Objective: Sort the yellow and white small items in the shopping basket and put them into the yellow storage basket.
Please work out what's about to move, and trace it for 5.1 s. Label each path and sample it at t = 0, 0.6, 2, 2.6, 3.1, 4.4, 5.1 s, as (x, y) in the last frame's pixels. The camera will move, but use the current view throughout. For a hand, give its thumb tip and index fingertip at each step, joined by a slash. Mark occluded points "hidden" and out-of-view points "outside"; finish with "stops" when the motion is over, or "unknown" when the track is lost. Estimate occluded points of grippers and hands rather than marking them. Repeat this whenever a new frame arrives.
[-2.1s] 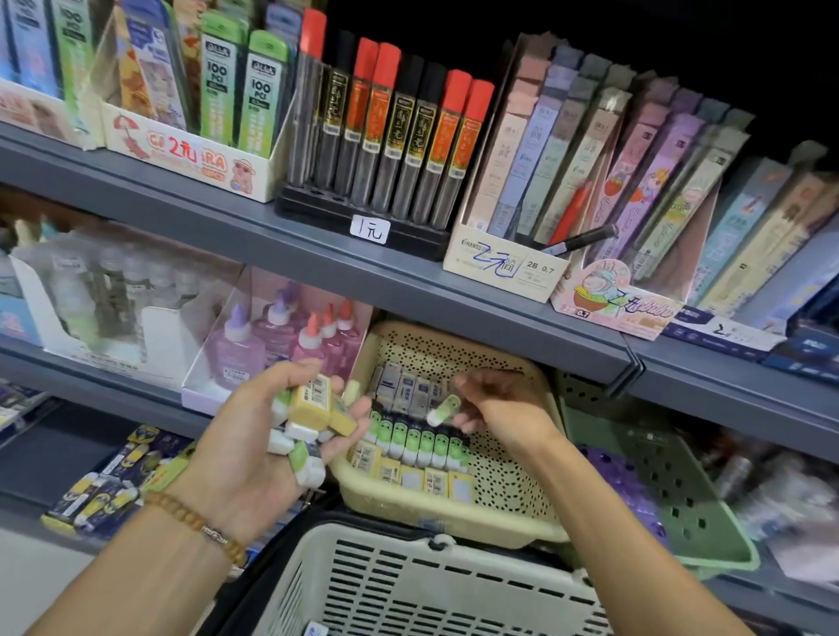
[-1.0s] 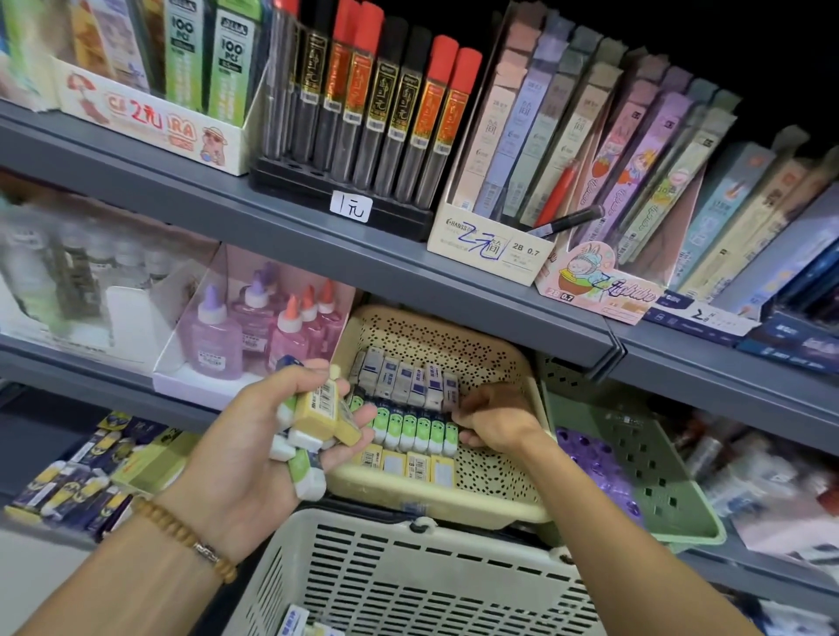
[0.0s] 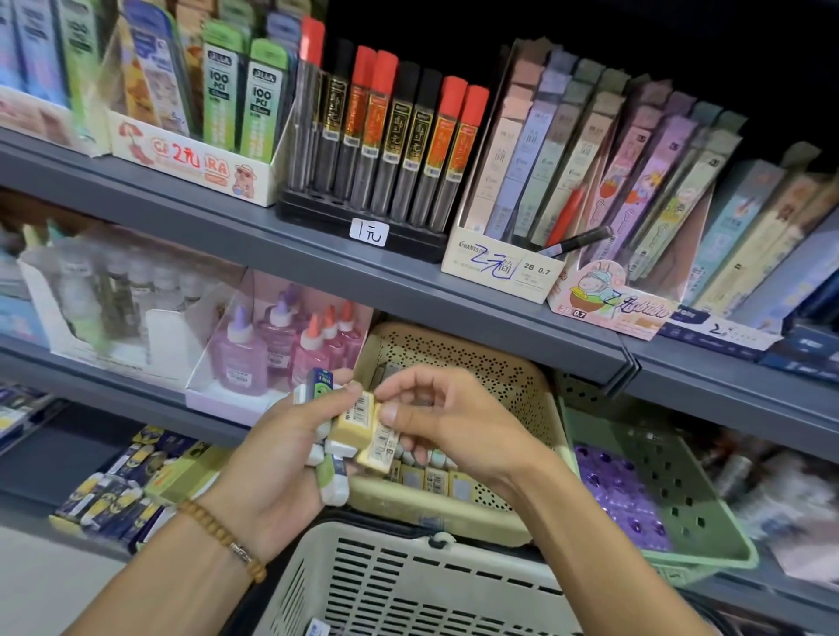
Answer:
handful of mixed erasers: (330, 433) (315, 423) (321, 428) (338, 444) (320, 460) hidden hidden
pair of yellow erasers: (367, 433) (436, 436) (447, 484) (447, 484) (447, 484) hidden hidden
white and blue eraser: hidden hidden hidden (323, 416) (321, 404) (320, 399) (385, 413)
left hand: (367, 394)/(373, 374) (358, 401)/(362, 394) (368, 412)/(339, 412) (394, 437)/(389, 428) (359, 387)/(360, 417) (324, 349)/(356, 339) (388, 425)/(386, 407)
right hand: (375, 418)/(372, 402) (434, 422)/(440, 423) (424, 368)/(419, 372) (371, 397)/(358, 392) (422, 365)/(424, 367) (416, 448)/(421, 427) (390, 409)/(386, 415)

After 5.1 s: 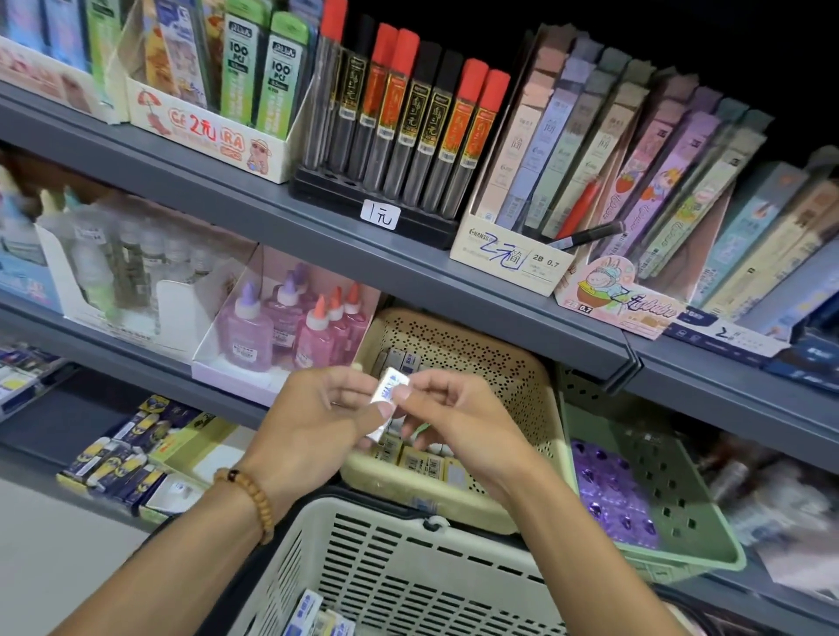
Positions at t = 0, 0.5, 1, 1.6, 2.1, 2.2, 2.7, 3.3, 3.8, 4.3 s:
white and blue eraser: (387, 396) (479, 395) (451, 390) (468, 397) stops
left hand: (388, 408)/(387, 390) (431, 489)/(417, 474) (428, 488)/(413, 469) (429, 472)/(432, 448) outside/(358, 589) outside/(333, 605) outside/(326, 591) outside/(336, 628) outside outside
right hand: (391, 392)/(387, 397) (486, 383)/(480, 387) (446, 382)/(448, 385) (494, 396)/(485, 393) outside outside outside outside outside outside

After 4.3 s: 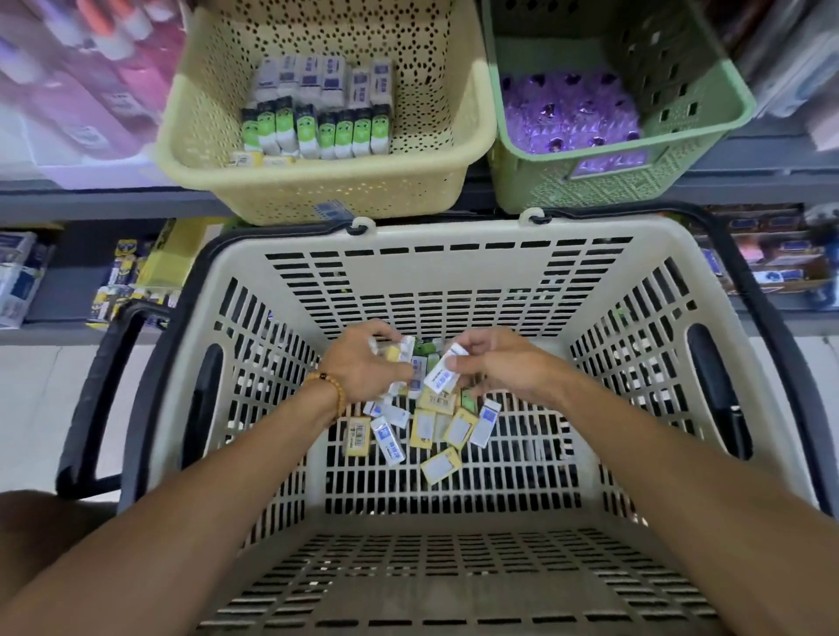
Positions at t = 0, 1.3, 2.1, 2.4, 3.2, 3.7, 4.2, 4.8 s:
handful of white and yellow erasers: (393, 357) (81, 70) (111, 94) (95, 94) (127, 138) (120, 136) (72, 108) (102, 104)
white eraser and yellow eraser pair: (446, 370) (367, 73) (337, 168) hidden hidden hidden hidden hidden
pair of white and blue erasers: hidden hidden hidden (108, 19) (293, 56) (279, 64) (208, 44) hidden
left hand: (415, 377)/(406, 341) (67, 27)/outside (62, 24)/(146, 33) (64, 24)/(141, 21) (53, 14)/(161, 85) (53, 32)/(124, 67) (20, 19)/(85, 46) (79, 37)/(138, 54)
right hand: (445, 365)/(440, 359) (370, 57)/(385, 74) (333, 142)/(327, 151) (137, 40)/(138, 52) (282, 36)/(300, 58) (273, 26)/(278, 32) outside/(190, 2) (120, 72)/(97, 57)

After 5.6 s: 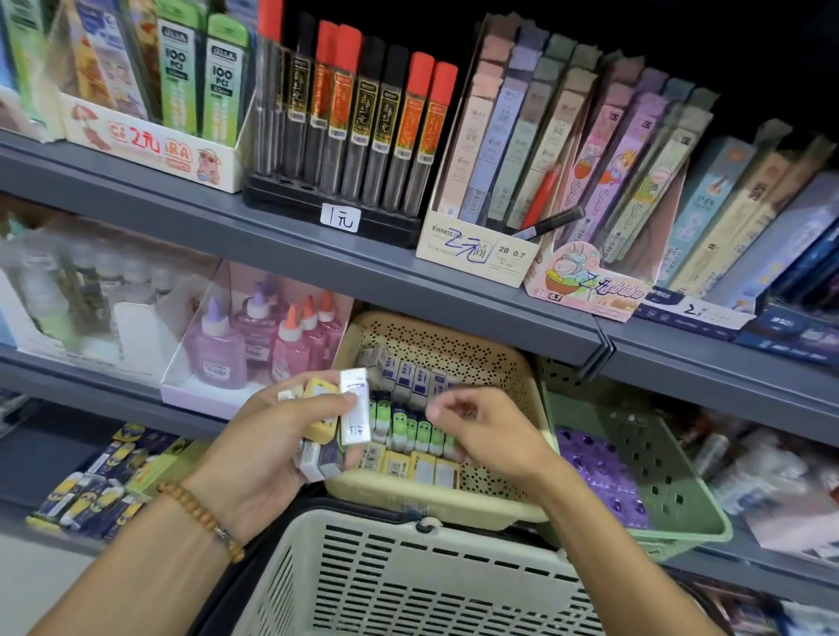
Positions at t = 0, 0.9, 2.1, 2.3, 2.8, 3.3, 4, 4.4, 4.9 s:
handful of white and yellow erasers: (333, 420) (314, 413) (303, 399) (307, 398) (303, 391) (311, 395) (346, 407) (366, 413) (419, 374)
left hand: (363, 406)/(363, 387) (337, 396)/(342, 375) (326, 400)/(331, 363) (334, 395)/(337, 357) (327, 371)/(332, 366) (327, 386)/(336, 375) (362, 412)/(367, 395) (364, 417)/(370, 397) (396, 480)/(368, 467)
right hand: (428, 412)/(422, 418) (394, 358)/(395, 359) (358, 378)/(355, 386) (328, 413)/(337, 410) (438, 411)/(443, 409) (453, 410)/(440, 387) (358, 393)/(350, 391) (373, 396)/(368, 397) (411, 361)/(421, 353)

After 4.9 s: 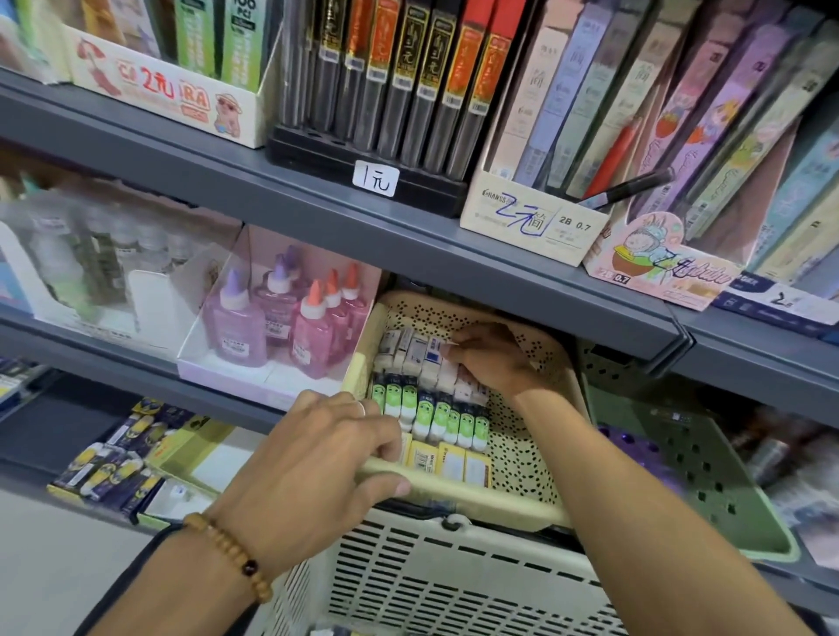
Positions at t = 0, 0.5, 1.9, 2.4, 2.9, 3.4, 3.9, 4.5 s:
yellow eraser: hidden hidden hidden outside outside outside outside (590, 567)
white and blue eraser: hidden hidden hidden hidden hidden hidden outside (468, 596)
left hand: (428, 477)/(396, 461) (425, 474)/(397, 459) outside outside outside outside outside (472, 607)/(513, 615)
right hand: (439, 346)/(449, 338) (442, 358)/(446, 352) outside outside outside outside outside (588, 573)/(559, 516)

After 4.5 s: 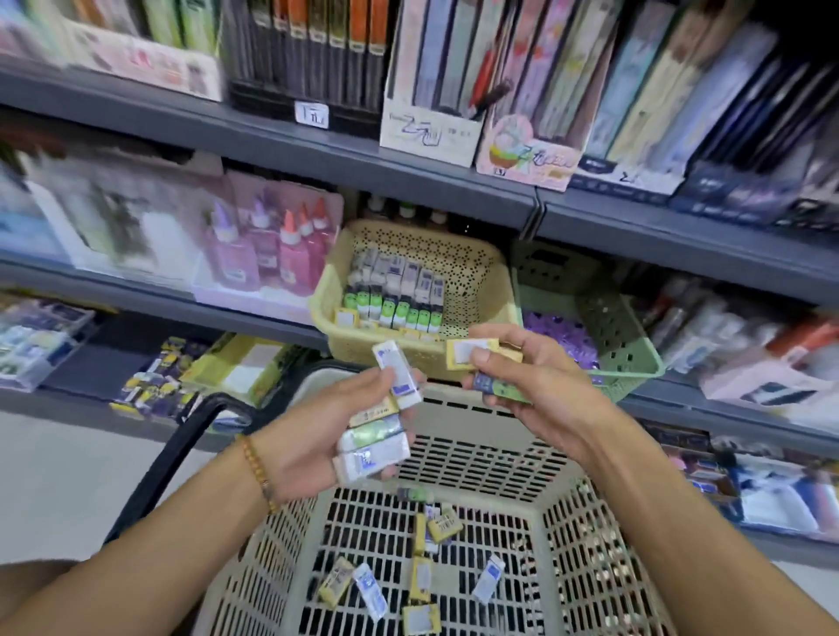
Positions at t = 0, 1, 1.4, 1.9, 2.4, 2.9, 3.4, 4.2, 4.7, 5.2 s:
stack of mixed erasers: (374, 433) (284, 322) (288, 322) (295, 313) (301, 309) (301, 319) (311, 294) (312, 281) (318, 282) (301, 269)
yellow eraser: (475, 354) (402, 302) (403, 320) (424, 336) stops
green and white eraser: (502, 388) (430, 317) (419, 318) (435, 295) (422, 308) (421, 316) stops
white and blue eraser: (396, 374) (299, 266) (306, 266) (312, 257) (318, 255) (331, 268) (424, 281) (420, 272) (423, 276) (427, 280)
white and blue eraser: (375, 458) (292, 333) (296, 333) (304, 323) (309, 319) (309, 329) (322, 302) (330, 283) (344, 277) (442, 279)
left hand: (397, 376)/(427, 384) (300, 263)/(315, 261) (305, 261)/(310, 254) (314, 251)/(317, 246) (321, 252)/(321, 245) (333, 262)/(342, 265) (329, 258)/(339, 245) (334, 260)/(323, 231) (339, 260)/(319, 232) (323, 244)/(311, 224)
right hand: (471, 355)/(463, 336) (404, 297)/(400, 299) (385, 307)/(393, 316) (427, 304)/(428, 291) (416, 304)/(425, 302) (392, 261)/(392, 273) (424, 268)/(430, 268) (429, 255)/(423, 265) (336, 285)/(343, 262) (441, 276)/(437, 270)

